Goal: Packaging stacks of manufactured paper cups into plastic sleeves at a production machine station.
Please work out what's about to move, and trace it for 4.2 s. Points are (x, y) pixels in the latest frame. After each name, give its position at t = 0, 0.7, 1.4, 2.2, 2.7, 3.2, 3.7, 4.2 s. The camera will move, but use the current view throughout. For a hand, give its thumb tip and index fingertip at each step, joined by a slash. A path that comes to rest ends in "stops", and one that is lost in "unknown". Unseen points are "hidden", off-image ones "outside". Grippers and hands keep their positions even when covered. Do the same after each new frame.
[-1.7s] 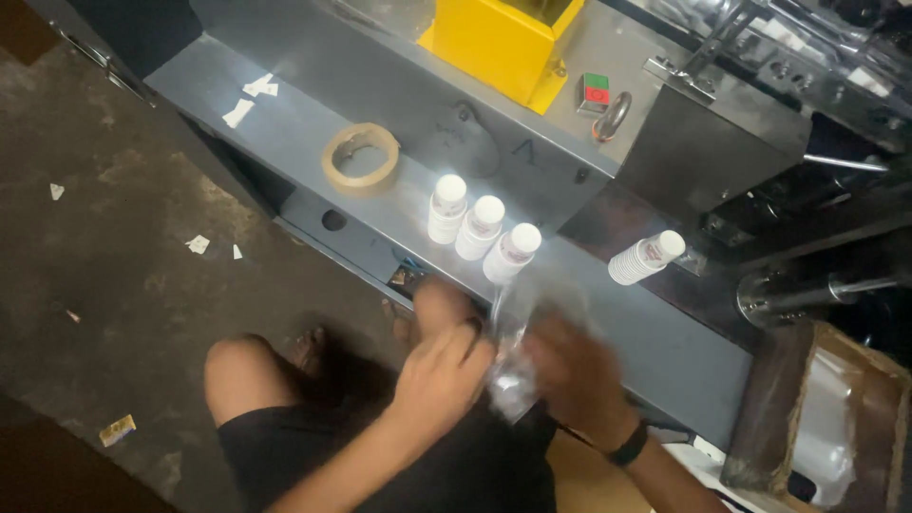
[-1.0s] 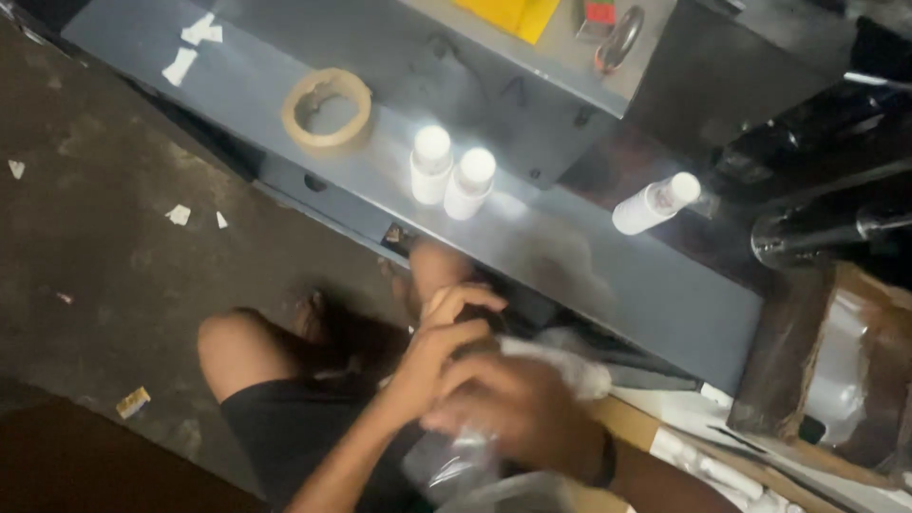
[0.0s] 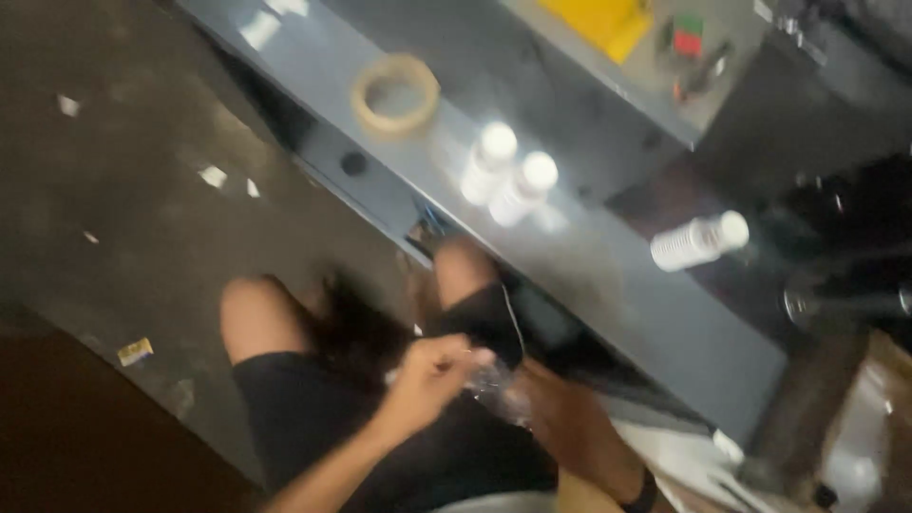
stack of white paper cups: (523, 188) (523, 188) (508, 218) (479, 422) hidden hidden hidden hidden
stack of white paper cups: (698, 241) (698, 241) (698, 241) (698, 241) (698, 241) (698, 241) (698, 241) (646, 251)
stack of white paper cups: hidden hidden hidden hidden outside outside (562, 256) (540, 218)
clear plastic sleeve: (496, 388) (485, 354) (515, 245) (474, 406) hidden hidden hidden hidden
left hand: (474, 360)/(469, 371) (466, 366)/(459, 360) (478, 279)/(491, 254) (478, 372)/(485, 356) unknown
right hand: (533, 408)/(530, 383) (503, 390)/(497, 386) (537, 255)/(523, 237) (520, 395)/(524, 367) outside outside (602, 275)/(614, 233) (616, 261)/(654, 237)

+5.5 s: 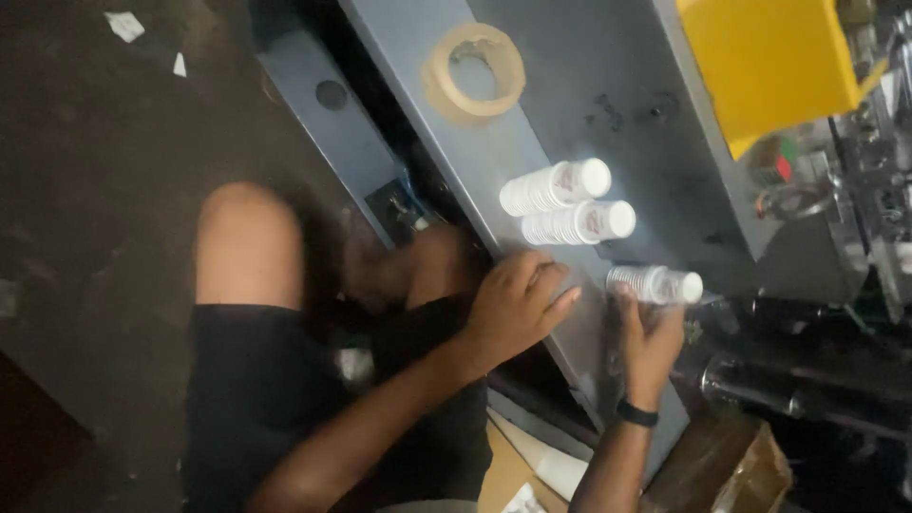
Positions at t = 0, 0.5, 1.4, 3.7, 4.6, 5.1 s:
stack of white paper cups: (653, 285) (666, 261) (666, 261) (666, 261) (554, 218) (585, 215)
clear plastic sleeve: hidden (584, 337) (474, 361) hidden hidden hidden
left hand: (574, 299)/(557, 271) (572, 345)/(557, 321) (485, 377)/(486, 378) (468, 357)/(464, 349) (420, 341)/(409, 330) (415, 346)/(409, 318)
right hand: (626, 292)/(669, 276) (563, 362)/(621, 317) (484, 389)/(483, 385) outside (535, 249)/(565, 226) (618, 237)/(685, 199)

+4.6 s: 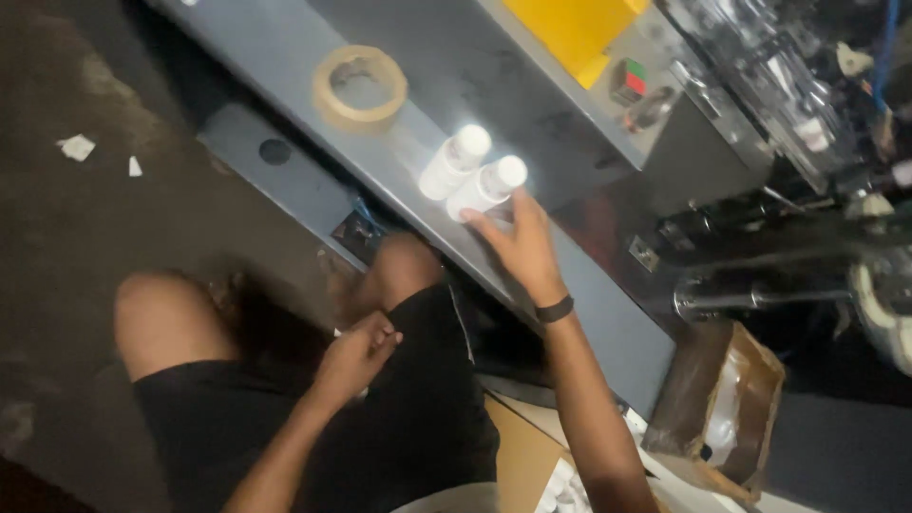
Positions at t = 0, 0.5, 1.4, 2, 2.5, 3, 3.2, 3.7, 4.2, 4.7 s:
stack of white paper cups: (486, 188) (503, 173) (510, 185) stops
clear plastic sleeve: hidden hidden (761, 434) (697, 397) (550, 325) (508, 328) (532, 325) (521, 344) (441, 372) (462, 358)
left hand: (397, 336)/(386, 330) (395, 344)/(385, 321) (396, 347)/(385, 334) (629, 420)/(634, 372) (519, 336)/(523, 338) (500, 367)/(479, 348) (507, 385)/(501, 366) (499, 369)/(493, 353) (473, 373)/(446, 374) (457, 361)/(439, 361)
right hand: (466, 216)/(491, 189) (524, 178)/(567, 127) (775, 427)/(775, 422) (708, 378)/(726, 379) (564, 320)/(577, 308) (478, 379)/(484, 365) (516, 336)/(526, 314) (546, 340)/(540, 336) (445, 420)/(466, 388) (460, 396)/(465, 383)

